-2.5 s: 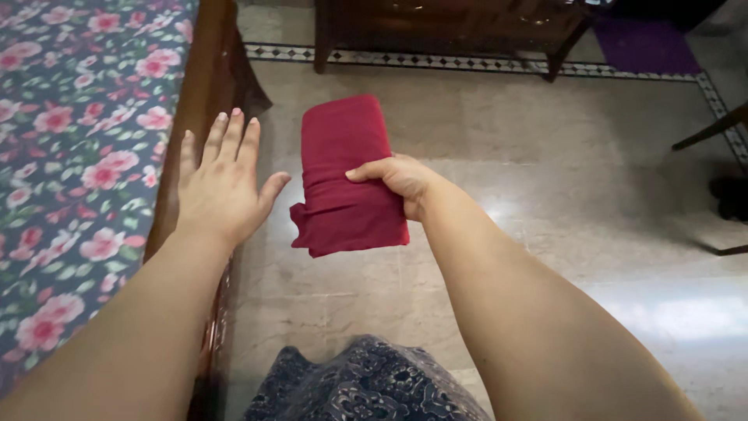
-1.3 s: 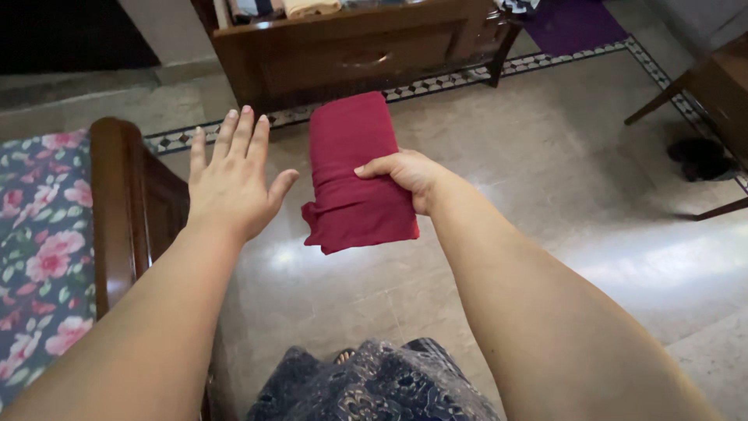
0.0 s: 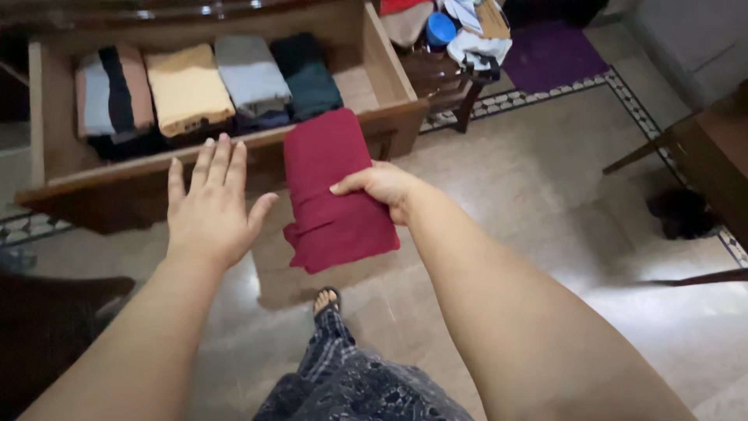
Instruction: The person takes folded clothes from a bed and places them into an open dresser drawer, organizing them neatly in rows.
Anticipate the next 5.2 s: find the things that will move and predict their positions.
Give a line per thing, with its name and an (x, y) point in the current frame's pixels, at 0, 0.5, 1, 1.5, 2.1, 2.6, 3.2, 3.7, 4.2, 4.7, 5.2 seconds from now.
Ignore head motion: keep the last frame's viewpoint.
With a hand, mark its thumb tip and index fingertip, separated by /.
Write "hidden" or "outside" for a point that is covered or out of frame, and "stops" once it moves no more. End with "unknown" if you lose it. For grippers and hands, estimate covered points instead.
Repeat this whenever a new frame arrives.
maroon folded garment: (337, 189) (315, 119) (343, 55) outside outside outside outside stops
left hand: (272, 197)/(238, 141) (276, 153)/(244, 107) (292, 120)/(265, 82) (329, 85)/(296, 58) (330, 78)/(292, 65) (332, 81)/(294, 70) (335, 78)/(296, 66) (338, 58)/(302, 35) (320, 61)/(287, 29) (288, 69)/(247, 32) (253, 104)/(200, 73)
right hand: (334, 189)/(326, 175) (324, 149)/(322, 147) (346, 105)/(343, 108) (364, 65)/(358, 61) (332, 66)/(323, 62) (332, 78)/(331, 44) (339, 84)/(321, 63) (353, 67)/(344, 48) (364, 61)/(365, 44) (347, 66)/(345, 45) (317, 87)/(309, 59)

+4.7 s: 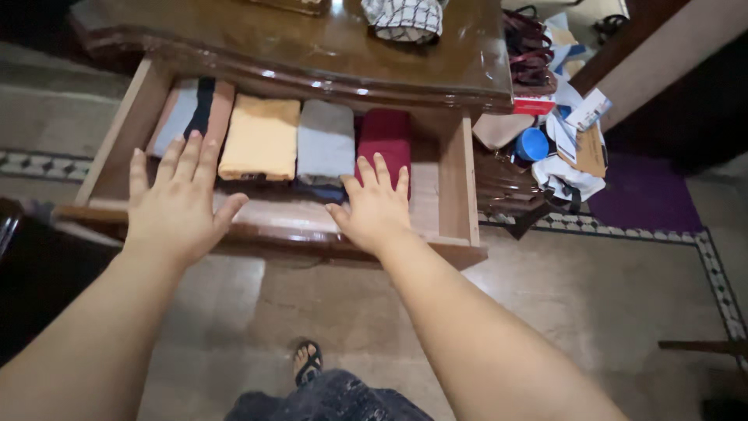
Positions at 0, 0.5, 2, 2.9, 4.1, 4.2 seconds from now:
left hand: (240, 199)/(207, 138) (152, 246)/(95, 190) outside unknown
right hand: (331, 210)/(347, 176) (266, 234)/(282, 187) outside outside unknown

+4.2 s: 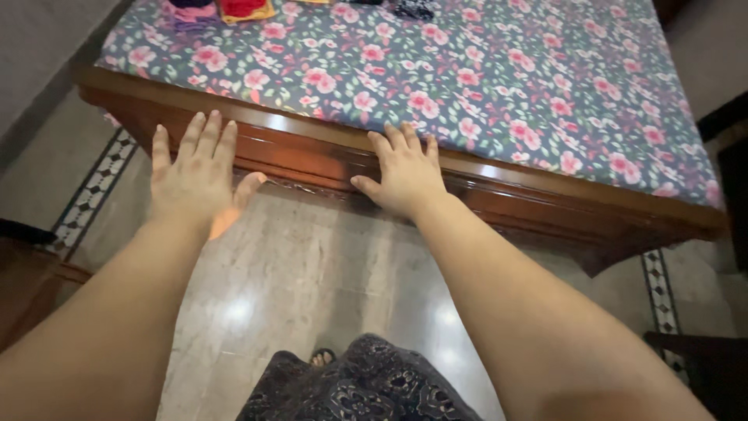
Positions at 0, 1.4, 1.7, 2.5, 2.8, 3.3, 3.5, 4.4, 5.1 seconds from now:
navy blue folded garment: (191, 2) (191, 2) (191, 2) (191, 2) (191, 2) (191, 2) (191, 2) outside outside
left hand: (259, 177)/(227, 120) (254, 52)/(215, 5) (235, 26)/outside outside outside outside outside outside outside
right hand: (357, 182)/(375, 132) (328, 61)/(332, 15) (310, 41)/(316, 2) (279, 15)/outside (270, 10)/outside (260, 16)/outside (250, 1)/outside outside outside

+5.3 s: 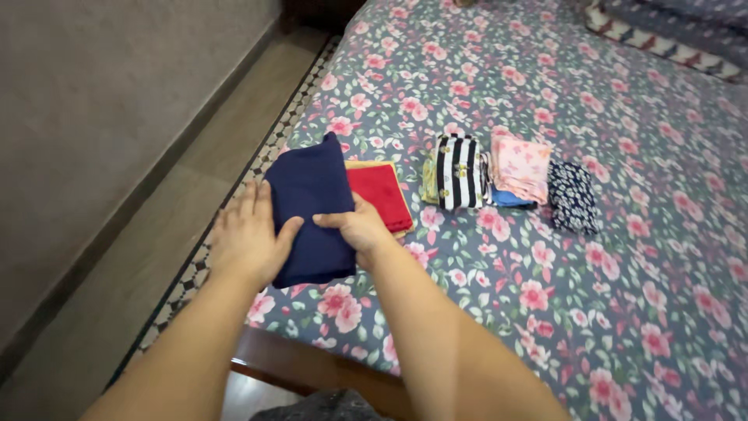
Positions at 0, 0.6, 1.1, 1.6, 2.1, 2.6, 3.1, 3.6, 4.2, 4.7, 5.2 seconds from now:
navy blue folded garment: (311, 214) (312, 314) (420, 402) outside outside outside outside outside outside outside outside
left hand: (298, 219)/(259, 180) (315, 276)/(310, 267) (398, 316)/(369, 282) outside/(540, 388) outside outside outside outside outside outside outside
right hand: (316, 219)/(319, 197) (320, 307)/(319, 284) (432, 411)/(424, 378) outside outside outside outside outside outside outside outside

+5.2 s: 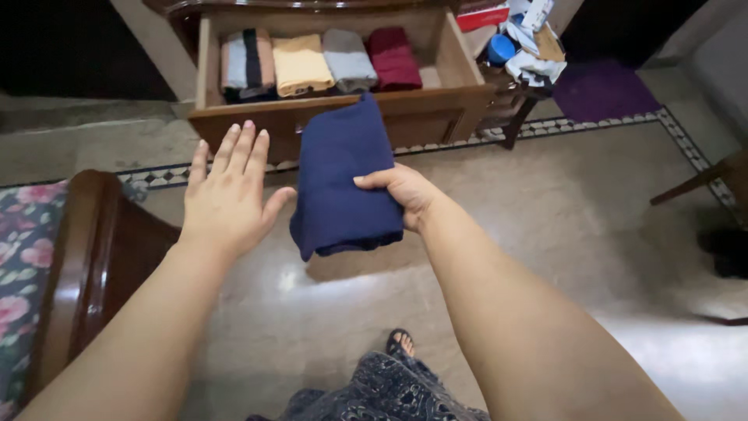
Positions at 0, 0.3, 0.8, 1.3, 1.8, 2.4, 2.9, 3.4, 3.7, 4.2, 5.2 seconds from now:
navy blue folded garment: (346, 179) (386, 148) (425, 101) (421, 64) (439, 41) (416, 42) (406, 33) (411, 16) (415, 16) (408, 21) (405, 17)
left hand: (290, 192)/(260, 132) (331, 161)/(304, 105) (374, 116)/(352, 68) (377, 80)/(359, 38) (376, 57)/(364, 22) (388, 60)/(370, 35) (394, 57)/(372, 38) (400, 42)/(374, 40) (403, 29)/(398, 37) (390, 51)/(374, 45) (381, 75)/(361, 58)
right hand: (358, 180)/(345, 169) (392, 151)/(377, 146) (426, 110)/(413, 107) (425, 79)/(416, 82) (441, 57)/(435, 60) (415, 65)/(411, 61) (399, 58)/(388, 56) (412, 43)/(400, 43) (416, 37)/(405, 35) (403, 43)/(405, 19) (395, 63)/(389, 50)

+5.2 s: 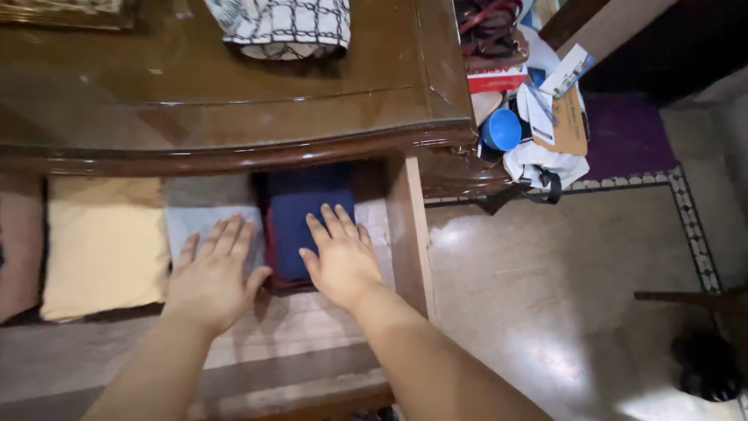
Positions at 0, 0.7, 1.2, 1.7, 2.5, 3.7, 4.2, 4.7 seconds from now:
left hand: (266, 271)/(248, 218) (123, 278)/(88, 214) outside outside outside unknown
right hand: (304, 253)/(312, 216) (271, 272)/(292, 236) (199, 289)/(235, 240) (145, 339)/(185, 273) outside unknown

